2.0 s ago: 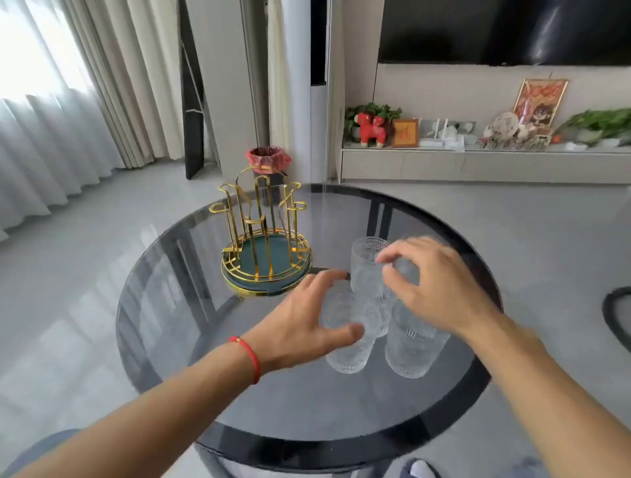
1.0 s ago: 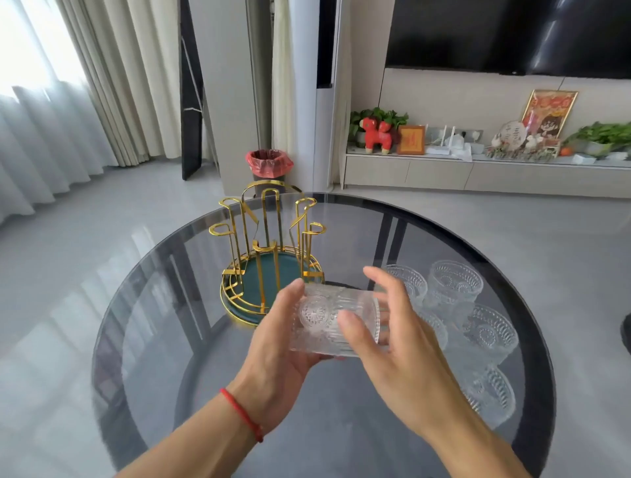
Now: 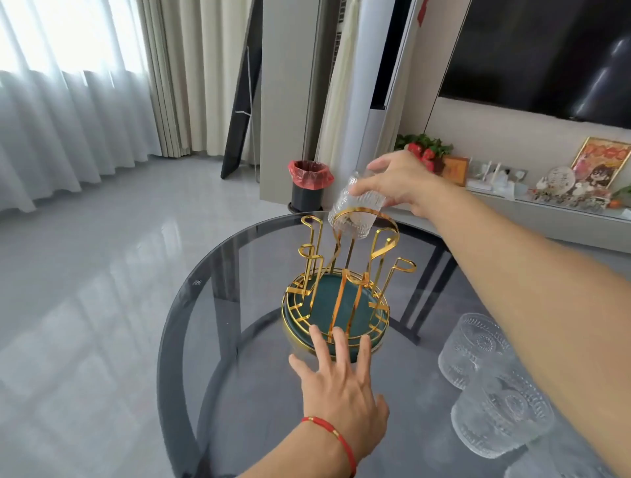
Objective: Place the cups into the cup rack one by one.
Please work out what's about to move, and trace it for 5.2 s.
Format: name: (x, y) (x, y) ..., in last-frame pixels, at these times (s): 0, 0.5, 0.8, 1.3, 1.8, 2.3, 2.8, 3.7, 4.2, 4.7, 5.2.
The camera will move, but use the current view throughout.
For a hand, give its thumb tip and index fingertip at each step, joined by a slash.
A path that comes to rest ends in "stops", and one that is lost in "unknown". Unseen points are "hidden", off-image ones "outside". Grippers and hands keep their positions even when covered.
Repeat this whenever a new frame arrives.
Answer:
clear ribbed glass cup: (357, 205) (346, 240) stops
clear ribbed glass cup: (499, 412) (499, 412) (499, 412) (499, 412) (499, 412) (456, 386) (425, 336) (308, 196) (307, 242) stops
left hand: (385, 390)/(365, 329) (391, 391)/(367, 332) (391, 390)/(367, 331) (441, 413)/(432, 354) (467, 428)/(460, 367) (476, 440)/(449, 343) (422, 353)/(393, 314) (350, 401)/(356, 333) (351, 396)/(355, 335) (359, 379)/(364, 336) (437, 438)/(447, 374)
right hand: (348, 194)/(364, 169) (353, 239)/(338, 212) (361, 213)/(349, 203) (499, 349)/(497, 346) (473, 413)/(493, 358) (444, 426)/(461, 345) (450, 343)/(442, 317) (292, 179)/(320, 154) (296, 240)/(305, 199) (317, 234)/(313, 209) (474, 398)/(470, 360)

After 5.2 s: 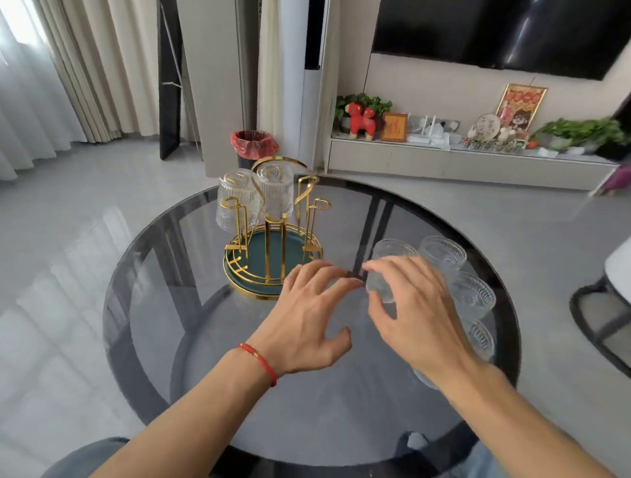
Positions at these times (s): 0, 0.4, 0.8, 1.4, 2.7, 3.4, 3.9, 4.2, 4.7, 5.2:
clear ribbed glass cup: (461, 353) (449, 347) (403, 345) (334, 272) (314, 178) (307, 199) stops
clear ribbed glass cup: (390, 264) (390, 264) (390, 264) (390, 264) (390, 264) (390, 264) (390, 264) (390, 264) (352, 284) (321, 274)
left hand: (348, 331)/(356, 283) (377, 367)/(387, 315) (412, 383)/(399, 294) (342, 278)/(308, 255) (318, 325)/(314, 305) (322, 308)/(315, 293) (338, 288)/(337, 266) (337, 296)/(339, 277) (363, 318)/(339, 251) (338, 270)/(299, 249)
right hand: (375, 296)/(370, 268) (419, 352)/(469, 308) (389, 371)/(424, 295) (358, 276)/(352, 261) (307, 171)/(326, 134) (305, 205)/(304, 167) (376, 258)/(390, 229) (380, 267)/(399, 235) (341, 303)/(352, 243) (347, 264)/(323, 268)

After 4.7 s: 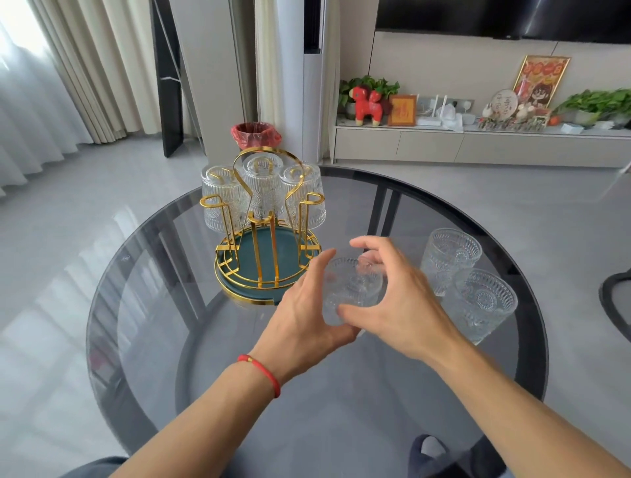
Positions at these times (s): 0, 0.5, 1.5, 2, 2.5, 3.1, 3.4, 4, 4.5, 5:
clear ribbed glass cup: (352, 289) (316, 278) (223, 167) (220, 221) (219, 231) (223, 226) stops
clear ribbed glass cup: (478, 306) (478, 306) (478, 306) (478, 306) (478, 306) (478, 306) (478, 306) (459, 320) (347, 303) (350, 248)
left hand: (364, 327)/(337, 252) (330, 277)/(290, 252) (288, 332)/(282, 280) (292, 323)/(282, 275) (293, 319)/(282, 279) (317, 296)/(311, 279) (354, 315)/(345, 280) (384, 340)/(378, 299) (374, 309)/(325, 266) (328, 311)/(294, 266)
right hand: (339, 311)/(349, 243) (344, 267)/(319, 272) (209, 153)/(238, 106) (199, 215)/(220, 168) (201, 221)/(225, 191) (272, 218)/(275, 202) (418, 275)/(419, 264) (427, 333)/(460, 275) (379, 286)/(364, 278) (356, 243)/(380, 213)

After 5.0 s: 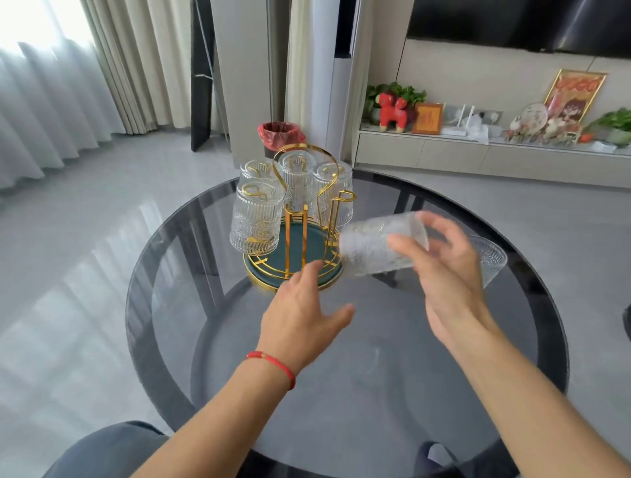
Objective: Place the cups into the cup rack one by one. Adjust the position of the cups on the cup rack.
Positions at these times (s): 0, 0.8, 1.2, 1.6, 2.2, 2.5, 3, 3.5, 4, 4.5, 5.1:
clear ribbed glass cup: (384, 243) (345, 207) (340, 220) stops
clear ribbed glass cup: (483, 262) (483, 262) (483, 262) (483, 262) (470, 266) (434, 262) (359, 276) (320, 191) (299, 222) (297, 235) (297, 235)
left hand: (352, 304)/(322, 260) (329, 313)/(320, 268) (329, 317)/(320, 276) (329, 310)/(320, 277) (348, 305)/(351, 279) (378, 299)/(363, 272) (341, 265)/(336, 248) (329, 315)/(326, 281) (325, 329)/(318, 308) (327, 326)/(318, 304) (328, 304)/(320, 294)
right hand: (387, 240)/(410, 214) (330, 205)/(363, 171) (324, 218)/(347, 189) (343, 231)/(362, 189) (445, 269)/(498, 256) (415, 283)/(435, 237) (378, 273)/(373, 248) (315, 194)/(334, 136) (281, 220)/(296, 180) (287, 227)/(301, 197) (344, 232)/(340, 198)

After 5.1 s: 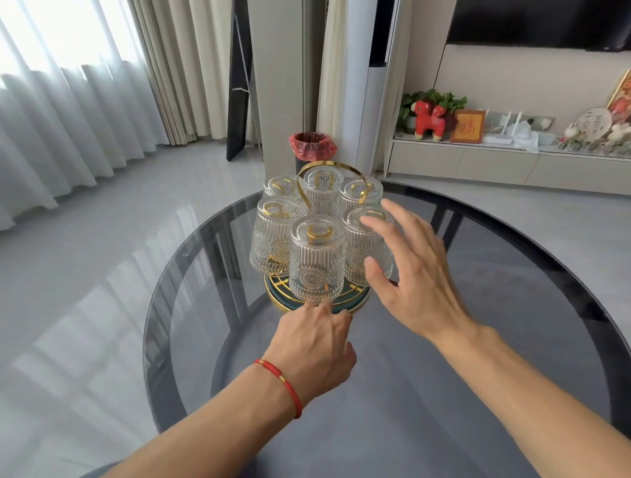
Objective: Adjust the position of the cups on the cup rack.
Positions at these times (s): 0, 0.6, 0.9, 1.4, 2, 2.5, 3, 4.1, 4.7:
right hand: (370, 257)/(368, 219) (362, 244)/(364, 218) (374, 239)/(379, 216) (383, 238)/(381, 214) (390, 234)/(383, 214) (393, 172)/(365, 180) (394, 157)/(360, 187) (386, 157)/(362, 181) (313, 127)/(302, 166)

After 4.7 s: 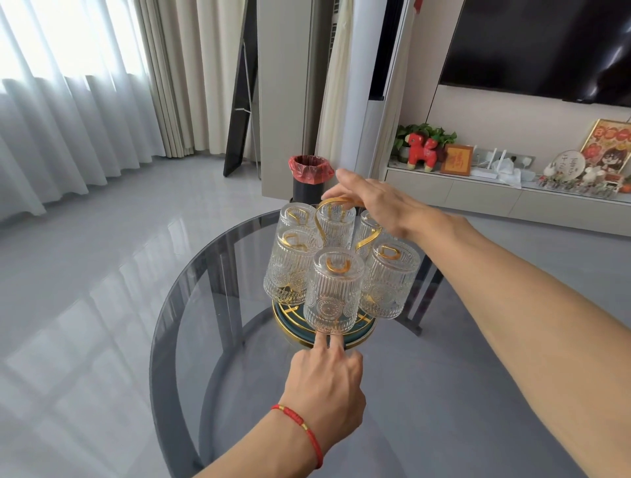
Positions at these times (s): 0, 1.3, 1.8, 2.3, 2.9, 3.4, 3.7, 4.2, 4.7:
clear ribbed glass cup: (335, 225) (332, 221) (330, 221) (309, 223) stops
clear ribbed glass cup: (297, 219) (297, 219) (297, 219) (293, 222) (288, 224) stops
left hand: (358, 376)/(348, 364) (357, 376)/(349, 365) (357, 377)/(350, 370) (357, 376)/(349, 368) (354, 377)/(347, 364) (355, 375)/(348, 363) (354, 376)/(348, 364) (353, 383)/(348, 377) (355, 378)/(350, 367)
right hand: (338, 168)/(319, 199) (333, 160)/(324, 203) (330, 161)/(323, 198) (291, 173)/(296, 221) (270, 173)/(285, 214) (276, 163)/(286, 207) (278, 168)/(291, 218) (310, 185)/(311, 200) (290, 276)/(290, 230)

